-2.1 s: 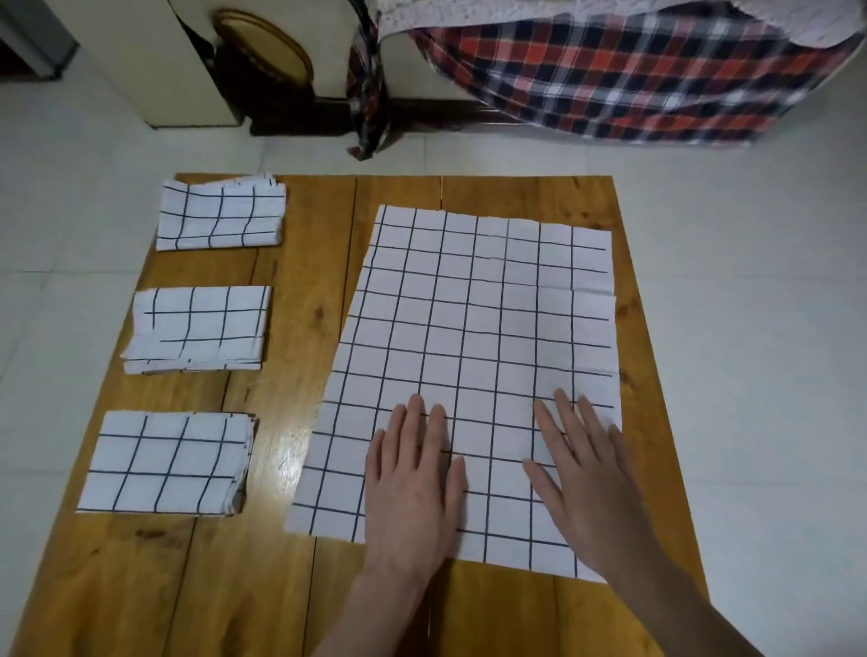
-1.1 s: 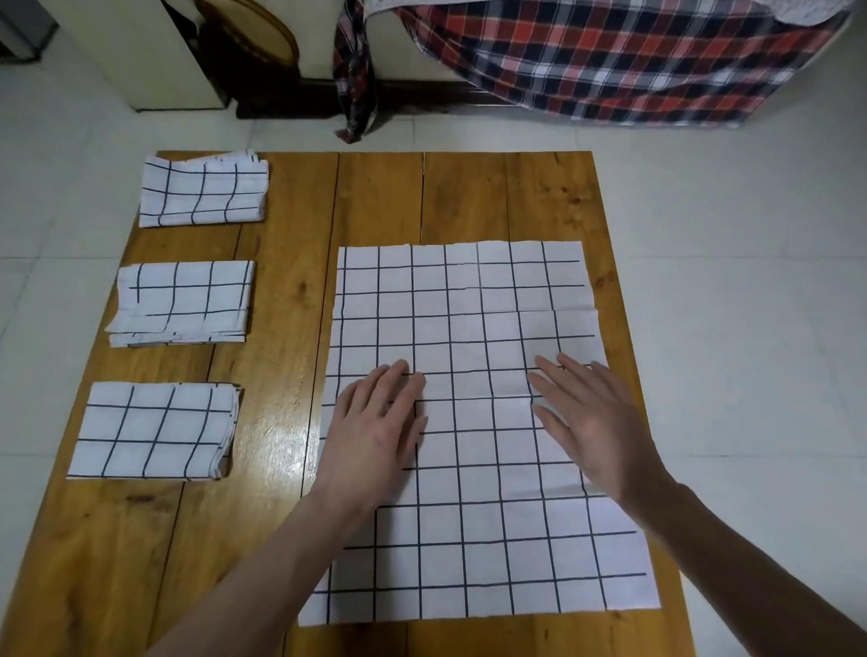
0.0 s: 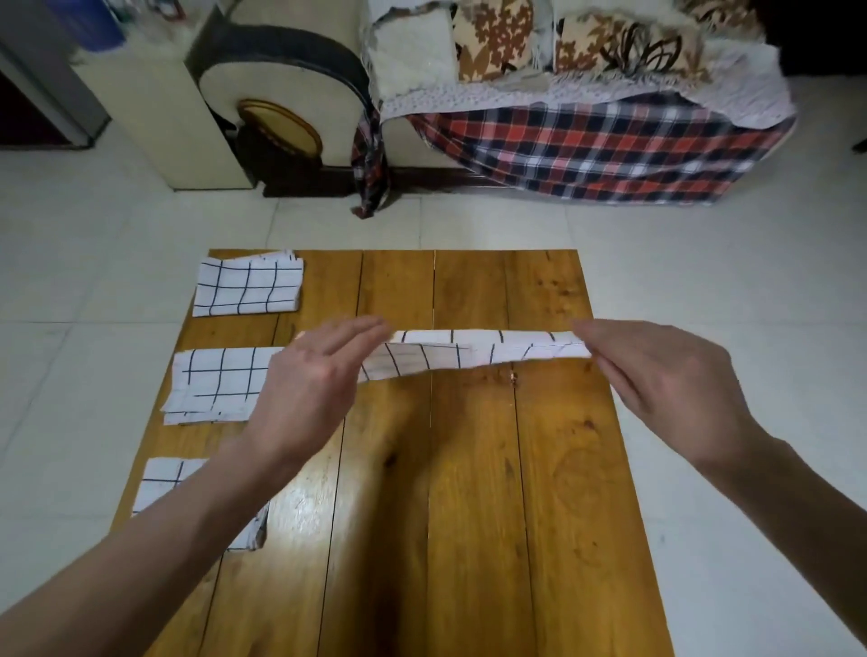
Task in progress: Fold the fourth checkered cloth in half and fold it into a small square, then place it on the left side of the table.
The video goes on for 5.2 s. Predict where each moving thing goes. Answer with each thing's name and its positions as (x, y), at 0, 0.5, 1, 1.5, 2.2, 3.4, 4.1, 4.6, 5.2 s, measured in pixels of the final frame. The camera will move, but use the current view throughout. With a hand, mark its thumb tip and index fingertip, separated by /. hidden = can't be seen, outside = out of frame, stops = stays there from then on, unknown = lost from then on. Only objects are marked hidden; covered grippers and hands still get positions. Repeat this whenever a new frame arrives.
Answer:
white checkered cloth: (454, 348) (477, 425) (479, 440) (482, 442) (480, 444) (477, 445) (510, 456) (508, 457) (456, 451)
left hand: (350, 352)/(382, 327) (357, 528)/(413, 474) (409, 552)/(418, 507) (453, 560)/(447, 502) (417, 573)/(406, 507) (478, 578)/(456, 501) (570, 591)/(549, 520) (527, 568)/(509, 511) (430, 543)/(422, 500)
right hand: (604, 356)/(584, 328) (586, 543)/(574, 490) (565, 540)/(565, 501) (439, 564)/(460, 499) (487, 569)/(505, 506) (574, 541)/(605, 500) (636, 520)/(642, 516) (628, 505)/(615, 510) (468, 488)/(463, 463)

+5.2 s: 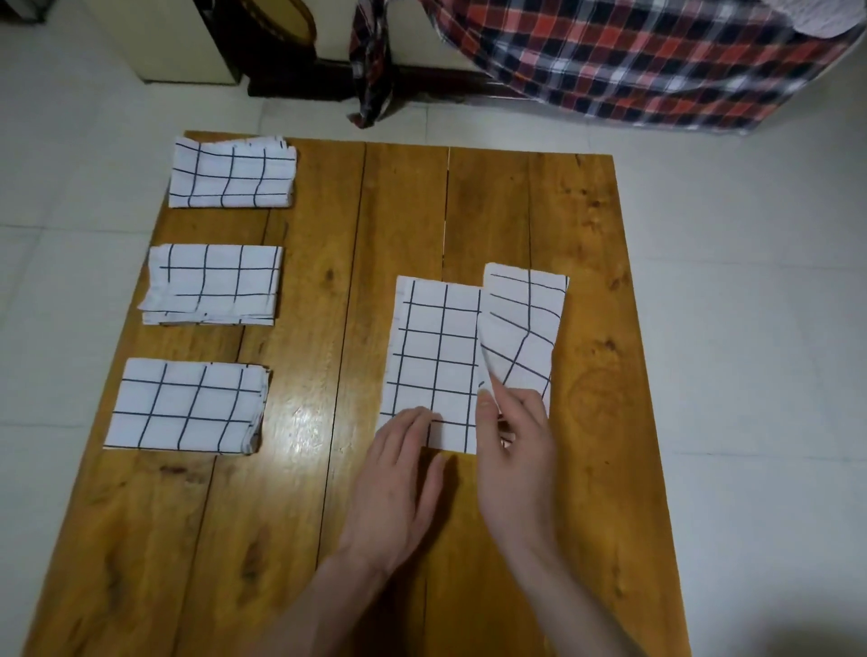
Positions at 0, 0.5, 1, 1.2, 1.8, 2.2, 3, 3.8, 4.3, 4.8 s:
white checkered cloth: (471, 360) (454, 362) (446, 366) (450, 371) (451, 371) (479, 349) (481, 353) (480, 354) (486, 363) (489, 367)
left hand: (438, 454)/(430, 411) (384, 441)/(374, 389) (383, 459)/(389, 422) (382, 471)/(386, 435) (466, 500)/(467, 450) (424, 444)/(410, 399) (465, 477)/(450, 423) (451, 482)/(432, 426) (497, 461)/(482, 414) (501, 468)/(485, 417)
right hand: (486, 396)/(481, 371) (405, 398)/(402, 376) (475, 381)/(465, 362) (495, 401)/(492, 369) (529, 388)/(505, 347) (529, 440)/(531, 400) (478, 479)/(482, 419) (549, 449)/(570, 403) (564, 433)/(598, 408) (550, 407)/(575, 402)

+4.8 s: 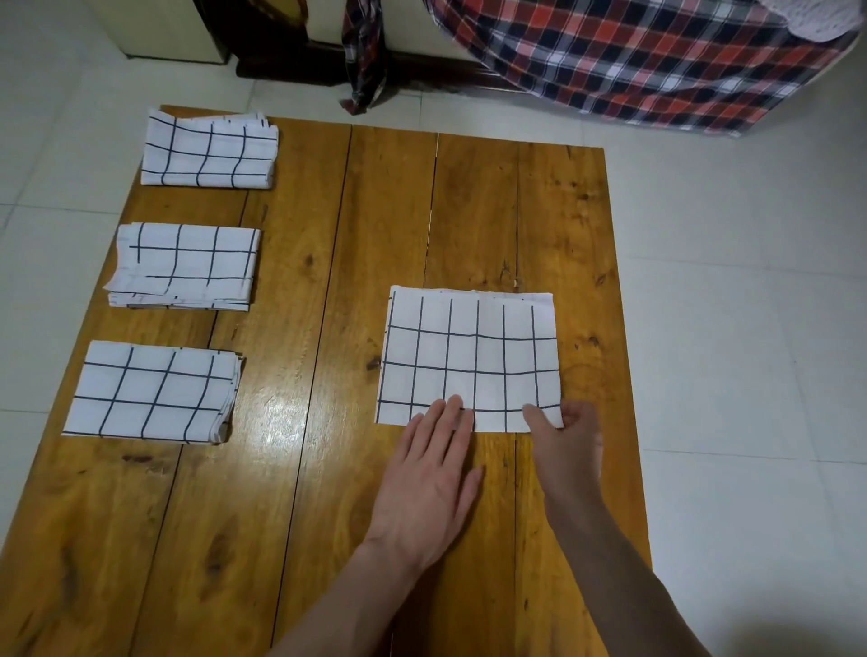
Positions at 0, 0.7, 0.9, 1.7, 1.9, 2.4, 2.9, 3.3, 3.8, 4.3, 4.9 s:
white checkered cloth: (470, 359) (481, 386) (466, 378) (448, 370) (447, 371) (445, 371) (449, 368) (449, 366) (458, 366) stops
left hand: (478, 462)/(464, 410) (438, 481)/(425, 435) (432, 480)/(423, 437) (409, 470)/(408, 416) (406, 474)/(410, 431) (396, 459)/(393, 414) (424, 462)/(408, 415) (430, 464)/(418, 412) (415, 466)/(411, 413) (412, 466)/(410, 412) (432, 392)/(386, 374)
right hand: (530, 402)/(556, 397) (532, 429)/(537, 405) (485, 422)/(487, 396) (423, 423)/(428, 395) (443, 410)/(441, 382) (490, 359)/(484, 329) (489, 413)/(510, 379) (442, 458)/(438, 410) (464, 459)/(467, 405) (496, 441)/(519, 392) (504, 382)/(551, 350)

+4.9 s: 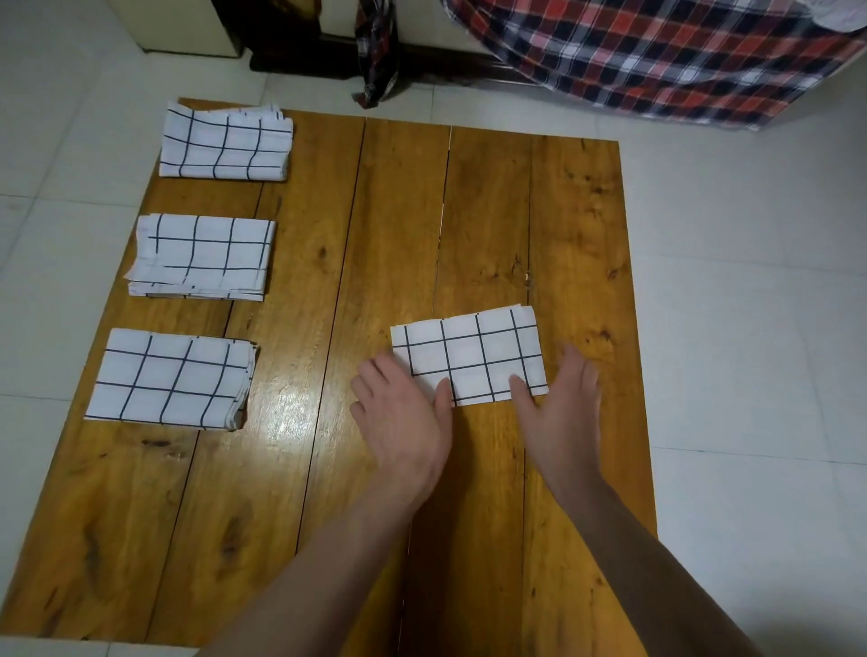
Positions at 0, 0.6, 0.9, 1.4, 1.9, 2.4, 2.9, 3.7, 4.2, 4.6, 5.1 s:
white checkered cloth: (469, 358) (475, 361) (472, 371) (468, 388) (405, 408) outside outside outside outside outside outside
left hand: (443, 383)/(397, 365) (438, 398)/(409, 367) (423, 386)/(433, 365) (411, 410)/(422, 368) (261, 424)/(291, 382) outside outside outside outside outside outside
right hand: (515, 374)/(562, 344) (504, 381)/(544, 355) (492, 380)/(526, 360) (516, 394)/(520, 377) (509, 385)/(506, 354) (75, 497)/(151, 403) outside outside outside outside outside

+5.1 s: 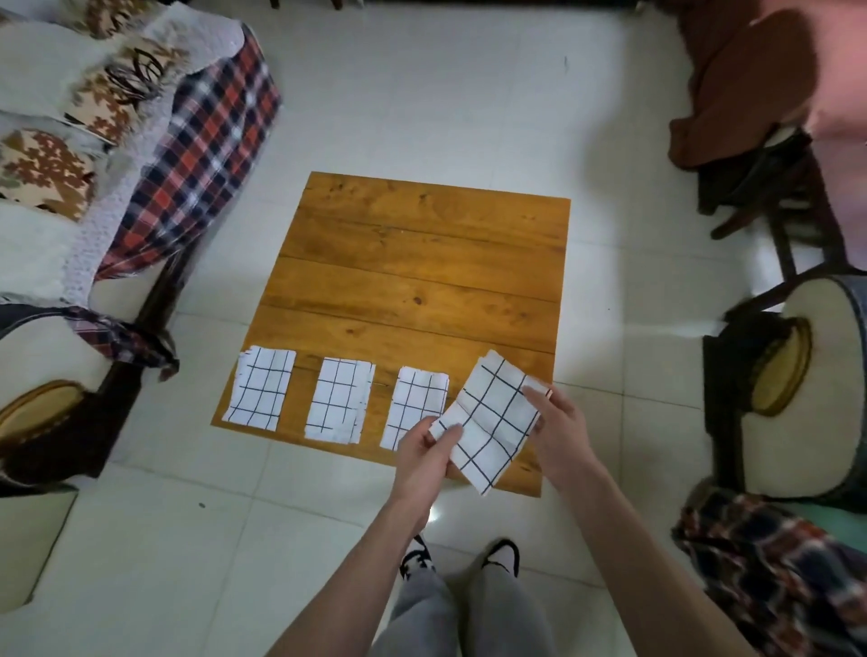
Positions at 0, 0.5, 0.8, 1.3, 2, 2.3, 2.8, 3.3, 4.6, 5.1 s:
left hand: (461, 425)/(456, 426) (464, 442)/(466, 444) (471, 451)/(471, 456) (479, 447)/(469, 449) (404, 444)/(401, 417) (272, 449)/(271, 409) (108, 427)/(114, 386) (74, 394)/(91, 358) (252, 393)/(252, 374) (248, 398)/(251, 375)
right hand: (524, 394)/(520, 386) (519, 376)/(520, 371) (518, 386)/(516, 384) (522, 388)/(529, 378) (482, 445)/(497, 409) (378, 456)/(423, 398) (191, 456)/(253, 402) (139, 406)/(204, 364) (259, 398)/(282, 374) (272, 405)/(293, 376)

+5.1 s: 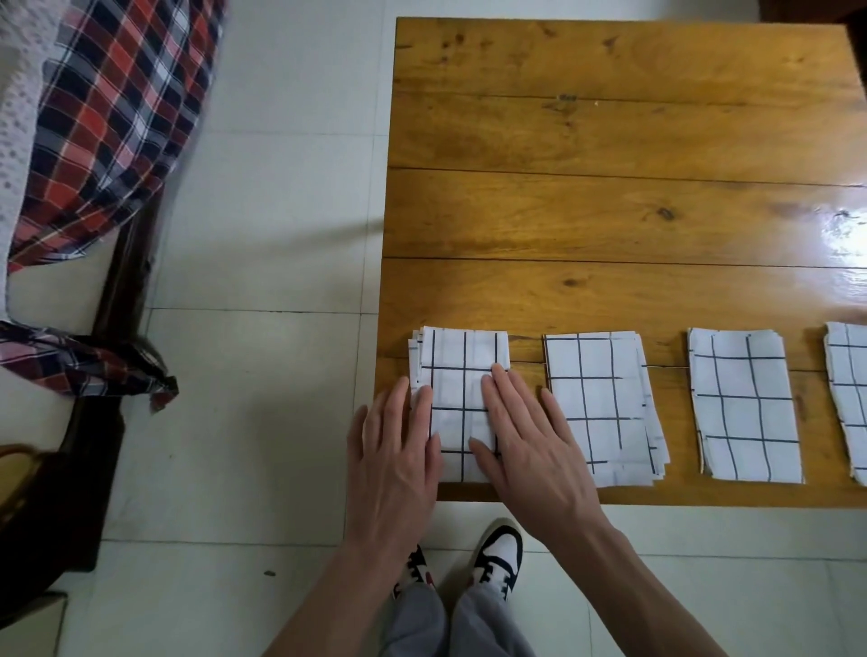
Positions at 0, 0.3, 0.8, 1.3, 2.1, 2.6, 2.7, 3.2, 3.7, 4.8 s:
left hand: (427, 434)/(417, 390) (427, 432)/(416, 386) (427, 431)/(416, 389) (555, 429)/(544, 386) (585, 432)/(567, 381) (586, 435)/(569, 388) (596, 434)/(575, 388) (685, 419)/(658, 371) (827, 424)/(766, 382) (729, 442)/(723, 397)
right hand: (477, 437)/(495, 377) (473, 432)/(490, 374) (474, 428)/(493, 371) (604, 432)/(617, 381) (606, 430)/(614, 378) (604, 442)/(616, 388) (612, 434)/(621, 382) (742, 412)/(750, 362) outside (761, 448)/(763, 384)

